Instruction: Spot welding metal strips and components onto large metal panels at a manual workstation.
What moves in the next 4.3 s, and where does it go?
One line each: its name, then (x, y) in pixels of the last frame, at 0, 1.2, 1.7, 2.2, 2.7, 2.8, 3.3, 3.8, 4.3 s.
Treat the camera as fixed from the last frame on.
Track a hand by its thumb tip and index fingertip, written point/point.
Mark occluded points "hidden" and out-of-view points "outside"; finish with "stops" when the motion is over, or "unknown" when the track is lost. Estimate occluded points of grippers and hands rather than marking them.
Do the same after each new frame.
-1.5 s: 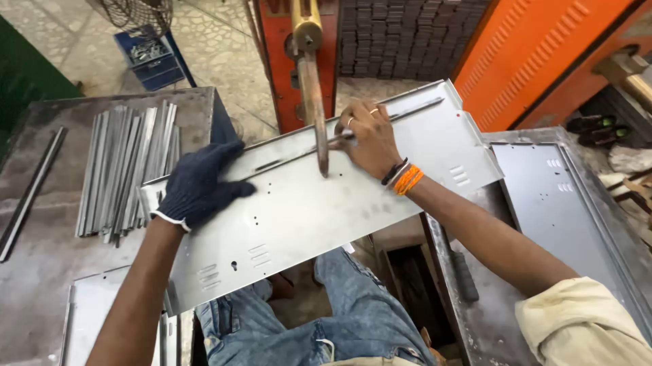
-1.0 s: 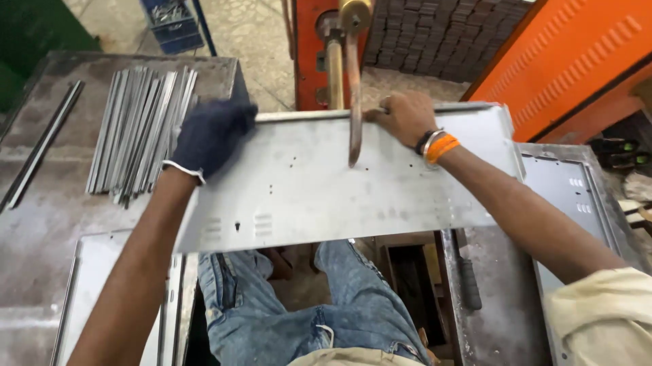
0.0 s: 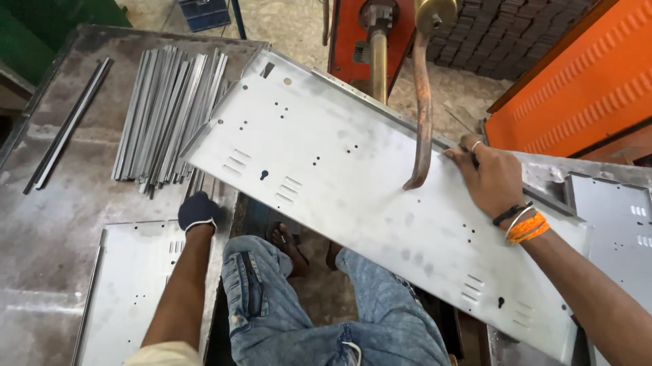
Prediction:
large perforated metal panel: (385, 201) (394, 204) (399, 201) (403, 207) (408, 210) (405, 207) stops
straight metal spacer bar: (440, 140) (451, 143) (425, 130) (423, 129) (433, 130) (432, 128) (421, 132) (411, 132) (410, 132)
thin metal channel strip: (209, 147) (214, 146) (175, 133) (281, 135) (431, 137) (430, 136) (430, 137) (423, 137) (414, 139)
left hand: (210, 202)/(206, 205) (228, 221)/(217, 224) (129, 280)/(137, 268) unknown
right hand: (451, 152)/(462, 145) (452, 151)/(464, 150) (440, 136)/(448, 130) (437, 130)/(446, 128) (435, 125)/(443, 127) (437, 126)/(449, 131) (435, 137)/(439, 131) stops

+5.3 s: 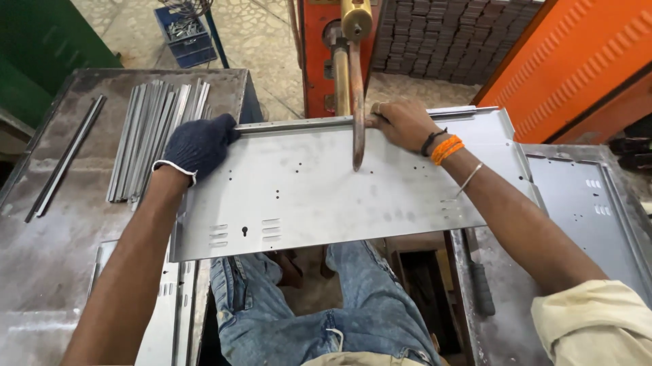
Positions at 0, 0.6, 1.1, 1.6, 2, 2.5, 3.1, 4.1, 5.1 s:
large perforated metal panel: (354, 183) (359, 221) (391, 220) (427, 225) (481, 222) (493, 209) (495, 214) stops
straight metal spacer bar: (354, 119) (363, 152) (395, 150) (430, 158) (459, 151) (476, 140) (480, 146) (481, 144) (479, 149)
thin metal channel strip: (362, 124) (366, 157) (397, 155) (429, 163) (459, 157) (476, 145) (479, 151) (480, 149) (479, 155)
left hand: (227, 140)/(228, 131) (233, 176)/(238, 162) (271, 165)/(271, 157) (305, 168)/(300, 164) (337, 139)/(338, 115) (340, 131)/(343, 110) (342, 127)/(347, 107) (345, 126)/(352, 108) (344, 137)/(355, 123)
right hand: (367, 123)/(382, 121) (378, 155)/(396, 159) (409, 153)/(426, 153) (436, 164)/(449, 160) (464, 154)/(496, 155) (475, 149)/(506, 149) (478, 149)/(517, 153) (485, 152)/(519, 155) (479, 156)/(515, 160)

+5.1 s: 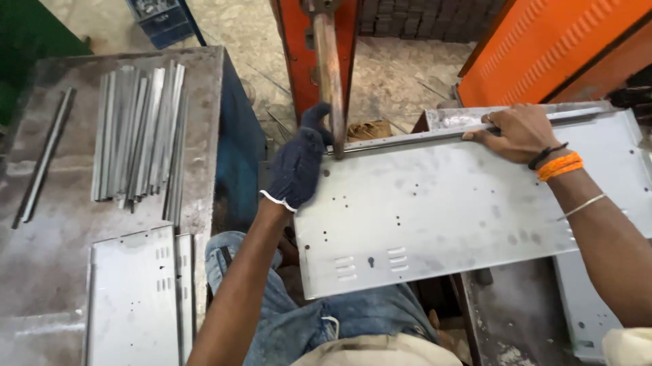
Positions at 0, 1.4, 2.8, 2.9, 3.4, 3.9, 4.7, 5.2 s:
large perforated metal panel: (479, 201) (257, 239) (183, 248) (190, 261) (275, 298) (297, 306) (271, 302) (210, 320)
straight metal spacer bar: (464, 130) (248, 157) (194, 176) (197, 178) (262, 233) (283, 235) (518, 243) (384, 243)
thin metal channel strip: (464, 136) (248, 163) (194, 182) (196, 184) (261, 238) (282, 241) (244, 257) hidden
left hand: (312, 128)/(326, 110) (301, 154)/(292, 147) (250, 176)/(225, 179) (251, 180)/(227, 181) (304, 229)/(278, 234) (327, 250)/(307, 233) (287, 242)/(280, 231) (158, 283)/(156, 280)
right hand: (466, 136)/(505, 138) (353, 143)/(360, 143) (362, 145)/(359, 143) (362, 145)/(358, 144) (384, 208)/(383, 186) (396, 223)/(393, 203) (536, 254)/(556, 250) (405, 252)/(421, 248)

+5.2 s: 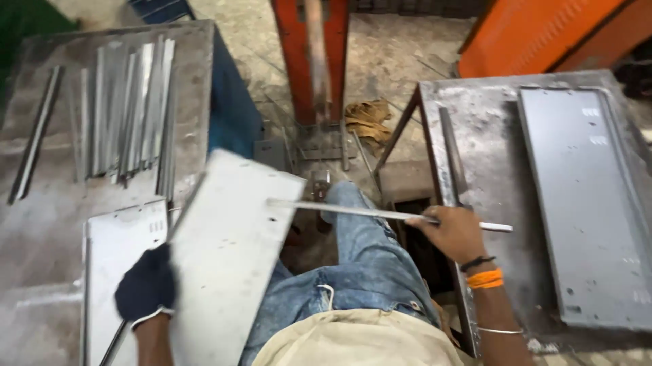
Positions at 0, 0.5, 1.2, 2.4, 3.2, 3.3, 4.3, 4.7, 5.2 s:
large perforated metal panel: (219, 290) (120, 320) (124, 289) (124, 289) (124, 289) (124, 289) (124, 289) hidden hidden
large perforated metal panel: (586, 203) (586, 203) (586, 203) (604, 163) (495, 136) (456, 129) (325, 156) (317, 151) (314, 141)
straight metal spacer bar: (389, 215) (275, 239) (295, 222) (563, 225) (592, 121) (560, 68) (337, 103) (333, 74) (357, 72)
left hand: (167, 254)/(165, 251) (93, 292)/(72, 289) (278, 216)/(292, 214) (533, 243)/(531, 236) (410, 182)/(411, 155) (373, 188)/(371, 159) (238, 163)/(221, 94) (200, 106)/(209, 93) (146, 168)/(141, 167)
right hand: (410, 223)/(426, 220) (309, 235)/(323, 226) (331, 231)/(345, 228) (543, 217)/(554, 212) (537, 167)/(515, 161) (497, 150)/(484, 142) (375, 98)/(383, 86) (353, 72)/(368, 67) (375, 84)/(391, 85)

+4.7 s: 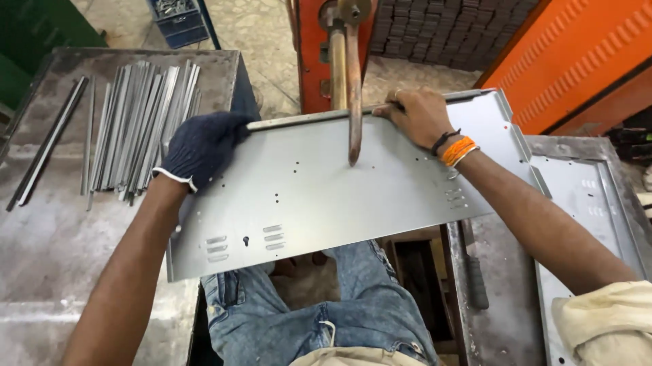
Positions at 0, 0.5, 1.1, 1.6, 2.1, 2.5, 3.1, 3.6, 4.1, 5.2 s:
large perforated metal panel: (351, 181) (339, 168) (332, 160) (330, 161) (346, 159) (354, 170) (362, 174) (362, 173) (361, 175) (354, 170)
straight metal spacer bar: (362, 111) (380, 109) (382, 112) (381, 108) (366, 100) (358, 104) (358, 105) (363, 106) (360, 109) (353, 107)
thin metal channel strip: hidden hidden (193, 169) (185, 180) (80, 141) (193, 168) (353, 113) (368, 112) (360, 115) (354, 114)
left hand: (238, 129)/(246, 118) (163, 180)/(158, 179) (183, 220)/(178, 224) (178, 237)/(173, 242) (90, 265)/(90, 267) (21, 232)/(37, 228) (256, 128)/(251, 117) (255, 122)/(237, 122) (222, 122)/(227, 111) (206, 97)/(218, 92)
right hand: (379, 110)/(391, 106) (398, 122)/(411, 124) (395, 123)/(408, 122) (396, 118)/(402, 120) (388, 105)/(395, 105) (382, 101)/(389, 100) (379, 101)/(390, 106) (371, 110)/(378, 105) stops

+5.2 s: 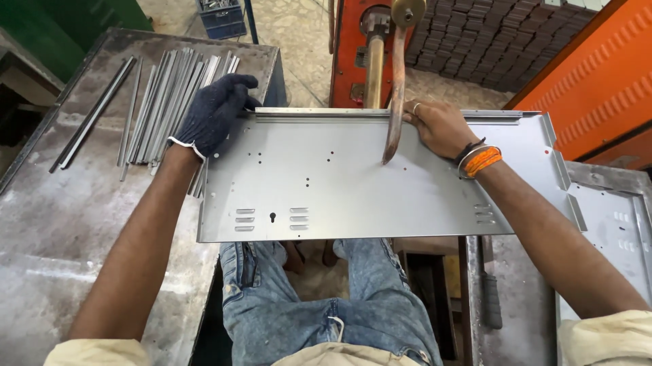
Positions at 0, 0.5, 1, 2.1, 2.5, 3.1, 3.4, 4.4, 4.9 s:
large perforated metal panel: (385, 175) (386, 176) (385, 180) (389, 231) (443, 227) (492, 222) (519, 230) (339, 221) (308, 219)
straight metal spacer bar: (387, 112) (388, 112) (393, 115) (400, 155) (453, 157) (496, 151) (517, 158) (358, 146) (317, 143)
thin metal channel strip: (387, 119) (388, 119) (393, 121) (401, 161) (453, 164) (495, 157) (516, 164) (356, 152) (315, 150)
left hand: (245, 88)/(256, 84) (257, 107)/(264, 93) (256, 119)/(262, 107) (264, 158)/(266, 149) (324, 152)/(328, 146) (372, 143)/(374, 126) (384, 125)/(388, 107) (236, 151)/(222, 137) (362, 153)/(355, 143)
right hand: (405, 115)/(406, 113) (412, 118)/(419, 127) (406, 115)/(413, 120) (409, 160)/(431, 164) (457, 164)/(486, 170) (488, 159)/(515, 166) (510, 168)/(537, 170) (448, 155)/(459, 152) (416, 151)/(428, 156)

